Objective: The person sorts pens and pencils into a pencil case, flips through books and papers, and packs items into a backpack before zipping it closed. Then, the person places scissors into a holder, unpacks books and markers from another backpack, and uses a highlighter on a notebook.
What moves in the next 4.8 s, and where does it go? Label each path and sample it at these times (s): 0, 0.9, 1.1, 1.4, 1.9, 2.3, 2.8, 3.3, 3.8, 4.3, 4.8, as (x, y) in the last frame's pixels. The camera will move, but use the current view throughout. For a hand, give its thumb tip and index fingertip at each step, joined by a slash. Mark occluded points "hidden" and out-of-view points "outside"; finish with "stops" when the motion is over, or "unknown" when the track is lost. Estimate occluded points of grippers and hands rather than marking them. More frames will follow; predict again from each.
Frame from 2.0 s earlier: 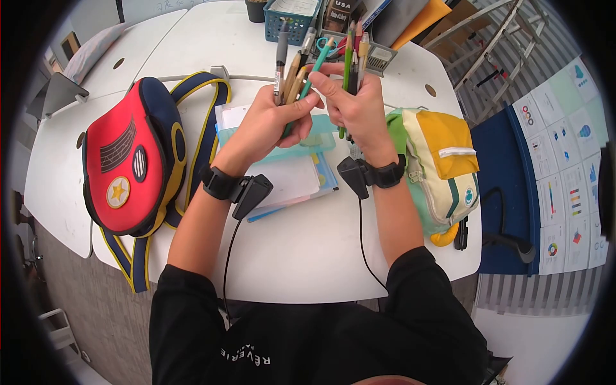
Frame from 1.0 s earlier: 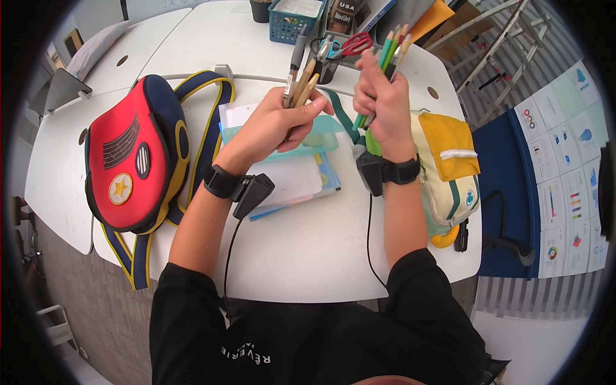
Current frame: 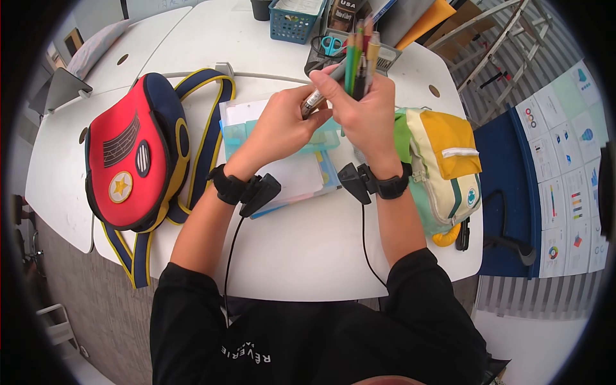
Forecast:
bunch of pens and pencils: (360, 69) (388, 69) (367, 69) (392, 72) (365, 76) (392, 74) (388, 72) (365, 84) (368, 69) (394, 71) (393, 72)
lime green pencil: (356, 65) (395, 60) (372, 60) (401, 64) (374, 64) (398, 71) (394, 67) (362, 95) (368, 69) (393, 71) (392, 74)
teal pencil: (349, 69) (383, 64) (365, 61) (391, 67) (367, 67) (391, 70) (386, 68) (361, 89) hidden hidden hidden
left hand: (329, 110)/(319, 109) (341, 145)/(312, 121) (341, 149)/(310, 121) (344, 140)/(314, 121) (328, 118)/(309, 112) (322, 90)/(308, 97) (313, 82)/(314, 101) (323, 92)/(322, 110) (323, 95)/(319, 117) (323, 93)/(324, 114) (319, 91)/(323, 117)
right hand: (315, 77)/(321, 79) (379, 46)/(362, 67) (363, 50)/(343, 71) (383, 51)/(353, 62) (366, 53)/(337, 60) (384, 51)/(355, 46) (386, 50)/(356, 52) (385, 48)/(361, 57) (331, 70)/(320, 62) (365, 53)/(370, 62) (373, 51)/(360, 51)

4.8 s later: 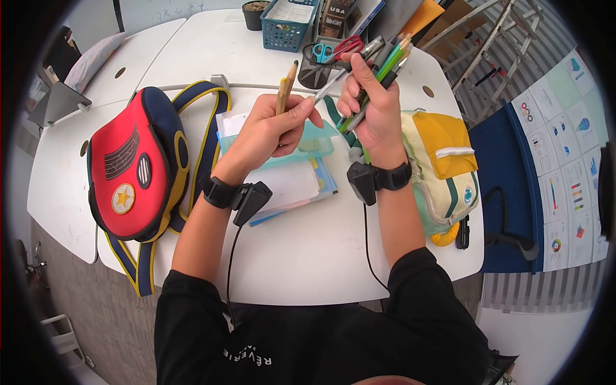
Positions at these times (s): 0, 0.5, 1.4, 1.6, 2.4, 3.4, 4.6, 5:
bunch of pens and pencils: (379, 77) (373, 81) (359, 82) (363, 85) (351, 78) (353, 84) (360, 98) (321, 102)
lime green pencil: (378, 79) (369, 89) (355, 93) (361, 93) (345, 82) (355, 86) (364, 96) (329, 97)
left hand: (308, 100)/(314, 125) (310, 100)/(318, 122) (320, 108)/(318, 121) (311, 99)/(314, 119) (314, 113)/(313, 129) (282, 84)/(298, 116) (319, 101)/(320, 111) (261, 100)/(300, 86)
right hand: (358, 58)/(347, 59) (364, 56)/(345, 59) (347, 60)/(332, 70) (358, 52)/(341, 60) (313, 88)/(316, 91) (330, 72)/(318, 68) (369, 61)/(360, 70) (277, 102)/(284, 103)

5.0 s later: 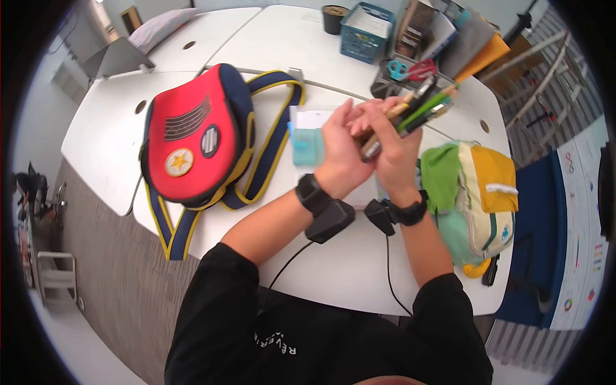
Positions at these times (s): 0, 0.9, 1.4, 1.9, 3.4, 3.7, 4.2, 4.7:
bunch of pens and pencils: (404, 117) (446, 147) (433, 177) (432, 191) (428, 211) (427, 212) (421, 225) (410, 214)
translucent teal pencil case: (310, 147) (310, 147) (364, 171) (375, 204) (374, 259) (386, 284) (384, 283) (377, 294)
left hand: (347, 103)/(384, 98) (388, 146)/(391, 124) (330, 161)/(331, 140) (336, 180)/(331, 167) (325, 244)/(319, 238) (342, 275)/(338, 259) (352, 267)/(351, 255) (345, 267)/(346, 252)
right hand: (369, 109)/(375, 110) (416, 139)/(420, 138) (410, 183)/(414, 184) (410, 203)/(412, 203) (408, 221)/(405, 218) (408, 224)/(404, 218) (407, 232)/(397, 220) (391, 229)/(395, 224)

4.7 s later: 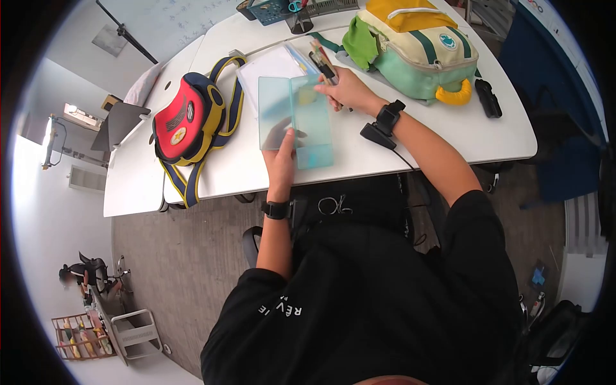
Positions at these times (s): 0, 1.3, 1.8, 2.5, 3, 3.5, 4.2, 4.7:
bunch of pens and pencils: (324, 69) (343, 63) (346, 64) (336, 66) (328, 71) (328, 77) (331, 75) (329, 68)
translucent teal pencil case: (302, 121) (329, 131) (319, 123) (321, 123) (321, 123) (319, 126) (317, 128) (323, 128)
left hand: (290, 129)/(290, 121) (310, 147)/(295, 130) (302, 136)/(286, 124) (292, 124)/(288, 119) (327, 107)/(299, 91) (322, 133)/(312, 132) (304, 123)/(300, 124) (340, 106)/(321, 98)
right hand: (317, 88)/(322, 85) (331, 76)/(332, 77) (329, 73)/(330, 73) (320, 65)/(320, 77) (314, 70)/(305, 83) (313, 74)/(308, 84) (316, 73)/(317, 85) (318, 65)/(304, 77)

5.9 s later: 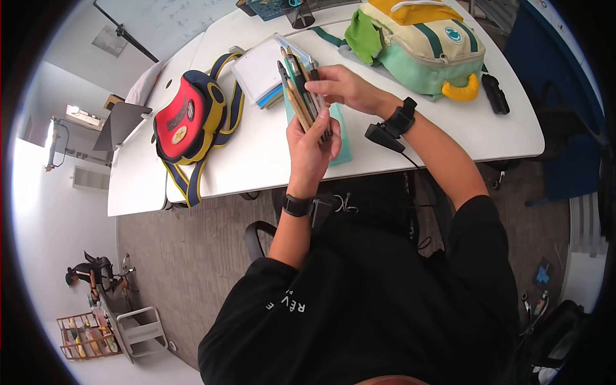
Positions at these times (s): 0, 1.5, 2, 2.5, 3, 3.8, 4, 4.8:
bunch of pens and pencils: (304, 96) (317, 101) (261, 104) (257, 104) (312, 102) (324, 104) (326, 107) (257, 111)
dark red pencil: hidden (361, 47) (324, 112) (312, 119) stops
lime green pencil: hidden hidden hidden hidden hidden (325, 78) (328, 78) (321, 110)
teal pencil: (292, 75) hidden (241, 86) (274, 81) (305, 79) (321, 83) (324, 82) (242, 96)
left hand: (323, 109)/(329, 109) (337, 124)/(338, 113) (288, 112)/(285, 101) (286, 111)/(283, 102) (336, 123)/(334, 113) (343, 128)/(342, 122) (344, 129)/(343, 123) (287, 117)/(284, 108)
right hand: (308, 86)/(300, 92) (381, 15)/(374, 23) (319, 77)/(324, 85) (319, 106)/(323, 106) (327, 56)/(314, 68) (327, 63)/(321, 70) (334, 49)/(327, 56) (320, 72)/(322, 78)

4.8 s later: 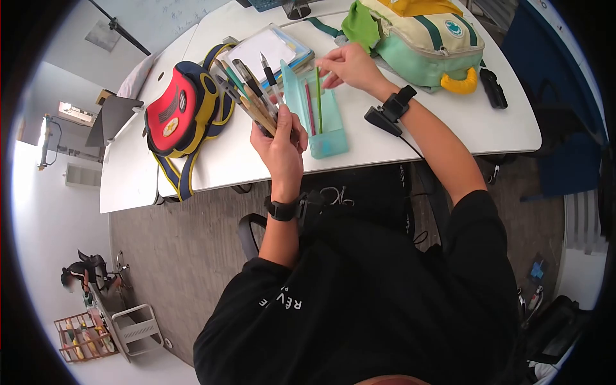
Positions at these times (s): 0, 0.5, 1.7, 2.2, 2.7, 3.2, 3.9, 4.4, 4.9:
bunch of pens and pencils: (252, 99) (257, 101) (277, 96) (316, 95) (317, 95) (311, 93) (261, 99) (268, 96) (300, 92)
lime green pencil: (319, 98) (309, 108) (315, 104) (315, 104) (315, 104) (315, 104) (315, 104) (315, 104) hidden
teal pencil: (237, 83) (239, 83) (263, 76) (314, 75) (316, 75) (330, 36) (321, 102) (317, 106) hidden
left hand: (283, 105)/(280, 95) (286, 104)/(284, 95) (307, 109)/(303, 98) (336, 115)/(333, 117) (338, 115)/(333, 115) (327, 115)/(325, 111) (290, 105)/(289, 100) (298, 106)/(295, 98) (322, 111)/(323, 107)
right hand: (318, 61)/(319, 67) (318, 83)/(310, 83) (320, 73)/(312, 74) (320, 62)/(306, 64) (316, 64)/(314, 67) (363, 13)/(353, 15) (317, 74)/(328, 81) (325, 99)/(327, 103) (321, 48)/(307, 63)

